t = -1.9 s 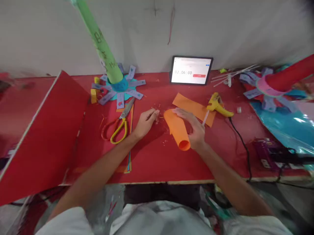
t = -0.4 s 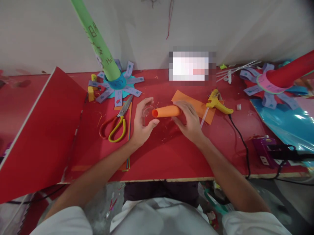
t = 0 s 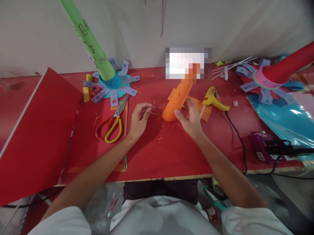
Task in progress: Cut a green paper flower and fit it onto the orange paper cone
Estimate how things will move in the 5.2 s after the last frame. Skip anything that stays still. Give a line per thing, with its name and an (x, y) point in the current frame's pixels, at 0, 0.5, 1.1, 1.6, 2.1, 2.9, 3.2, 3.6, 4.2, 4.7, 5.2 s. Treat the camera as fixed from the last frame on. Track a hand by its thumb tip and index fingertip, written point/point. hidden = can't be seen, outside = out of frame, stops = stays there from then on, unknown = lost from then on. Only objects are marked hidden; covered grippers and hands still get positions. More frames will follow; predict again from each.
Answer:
orange paper cone: (180, 95) (178, 97) (182, 97) (148, 72) (140, 75) stops
red and yellow handled scissors: (115, 119) (115, 119) (115, 119) (115, 119) (115, 119) (122, 121) (131, 120) (136, 122) (137, 122) (137, 122) (139, 121)
left hand: (150, 109)/(150, 107) (147, 107)/(148, 107) (148, 108)/(149, 108) (144, 105)/(148, 108) (142, 111)/(146, 105) (121, 130)/(117, 119) (131, 128)/(126, 120) (137, 130)/(129, 122) (126, 145)/(125, 130) (129, 145)/(129, 130) (127, 144)/(128, 127)
right hand: (175, 111)/(175, 98) (172, 113)/(179, 94) (167, 115)/(173, 105) (142, 93)/(146, 78) (149, 105)/(158, 81) (170, 119)/(166, 111) (173, 117)/(168, 112) (173, 117)/(167, 115) (163, 131)/(155, 129) (151, 145)/(150, 141) (155, 140)/(154, 139)

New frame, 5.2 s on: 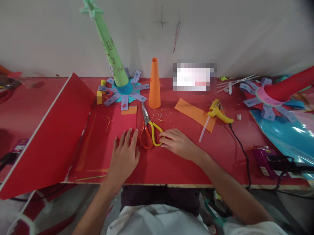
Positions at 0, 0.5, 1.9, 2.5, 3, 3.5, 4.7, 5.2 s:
light green paper sheet: hidden hidden (117, 140) (111, 136) (117, 136) (110, 131) (121, 128) (148, 143)
sheaf of red and orange paper sheets: (107, 140) (106, 139) (99, 135) (96, 132) (102, 131) (100, 126) (104, 126) (108, 142)
left hand: (135, 146)/(137, 130) (126, 147)/(134, 135) (114, 139)/(111, 130) (107, 136)/(108, 134) (115, 139)/(115, 136) (106, 135)/(105, 131) (107, 137)/(106, 144) (162, 160)/(165, 160)
right hand: (162, 144)/(160, 144) (164, 143)/(161, 144) (164, 143)/(161, 143) (164, 143)/(160, 143) (164, 144)/(161, 143) (164, 143)/(161, 144) (165, 143)/(157, 144) (166, 137)/(160, 138)

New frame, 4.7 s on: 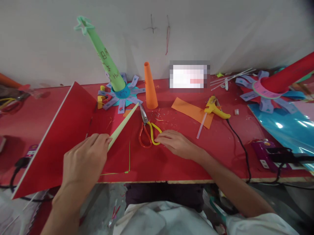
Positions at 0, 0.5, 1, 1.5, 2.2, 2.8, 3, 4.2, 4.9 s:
orange paper cone: (150, 87) (150, 87) (150, 87) (150, 87) (150, 87) (150, 87) (150, 87) (142, 81) (143, 83)
red and yellow handled scissors: (147, 126) (147, 126) (147, 126) (144, 124) (109, 129) stops
light green paper sheet: (119, 129) (146, 142) (174, 126) (177, 119) (166, 143) (163, 148) (166, 158) (165, 135) (174, 122)
sheaf of red and orange paper sheets: (103, 129) (107, 142) stops
left hand: (107, 138)/(106, 145) (160, 158)/(162, 158) (132, 136)/(134, 130) (137, 137)/(139, 122) (95, 135)/(102, 129) (148, 103)/(150, 96) (173, 109)/(177, 99) (138, 88)/(132, 81) (152, 119)/(162, 116)
right hand: (162, 142)/(155, 143) (162, 136)/(158, 137) (196, 111)/(199, 114) (197, 109)/(200, 112) (177, 120)/(181, 123) (181, 121)/(177, 122) (181, 126)/(177, 126) (182, 115)/(182, 116) (194, 107)/(194, 106)

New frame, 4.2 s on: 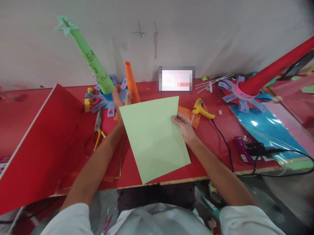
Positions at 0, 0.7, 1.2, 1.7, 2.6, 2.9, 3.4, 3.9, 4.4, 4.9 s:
light green paper sheet: (156, 137) (164, 124) (164, 123) (165, 119) (158, 115) (156, 125) (161, 127) (160, 127) (160, 129) (158, 129)
left hand: (128, 91)/(121, 84) (143, 122)/(152, 119) (144, 125)/(157, 123) (145, 123)/(147, 122) (141, 116)/(139, 111) (141, 116)/(137, 103) (142, 120)/(144, 111) (144, 118)/(142, 112) (143, 120)/(143, 115) (142, 117)/(143, 113)
right hand: (171, 118)/(171, 118) (182, 109)/(182, 108) (182, 109)/(182, 108) (183, 108)/(185, 114) unknown

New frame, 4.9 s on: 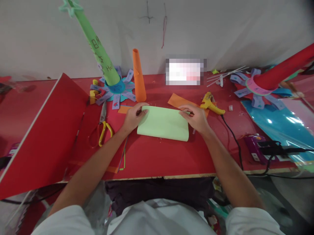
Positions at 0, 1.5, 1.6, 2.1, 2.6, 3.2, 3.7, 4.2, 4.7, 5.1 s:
right hand: (180, 112)/(178, 109) (181, 109)/(184, 111) (182, 108)/(184, 110) (181, 110)/(180, 106) (180, 111)/(180, 107) (183, 108)/(183, 106) (183, 108)/(183, 106) (184, 107)/(184, 106) (183, 108)/(182, 107) (180, 110)/(178, 109)

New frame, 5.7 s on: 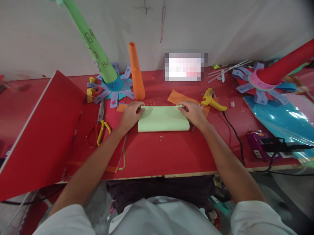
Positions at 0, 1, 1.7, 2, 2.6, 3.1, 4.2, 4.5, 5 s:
left hand: (143, 109)/(145, 107) (143, 109)/(145, 105) (139, 111)/(148, 112) (145, 111)/(149, 114) (151, 119)/(160, 118) (157, 120)/(159, 118) (158, 125)/(159, 119) (157, 127)/(160, 118) (158, 131)/(161, 118)
right hand: (178, 108)/(176, 107) (179, 108)/(175, 107) (183, 110)/(176, 109) (184, 110)/(176, 110) (180, 112)/(175, 111) (177, 117)/(167, 122) (172, 129)/(157, 133) (170, 135)/(159, 134) (170, 146)/(157, 139)

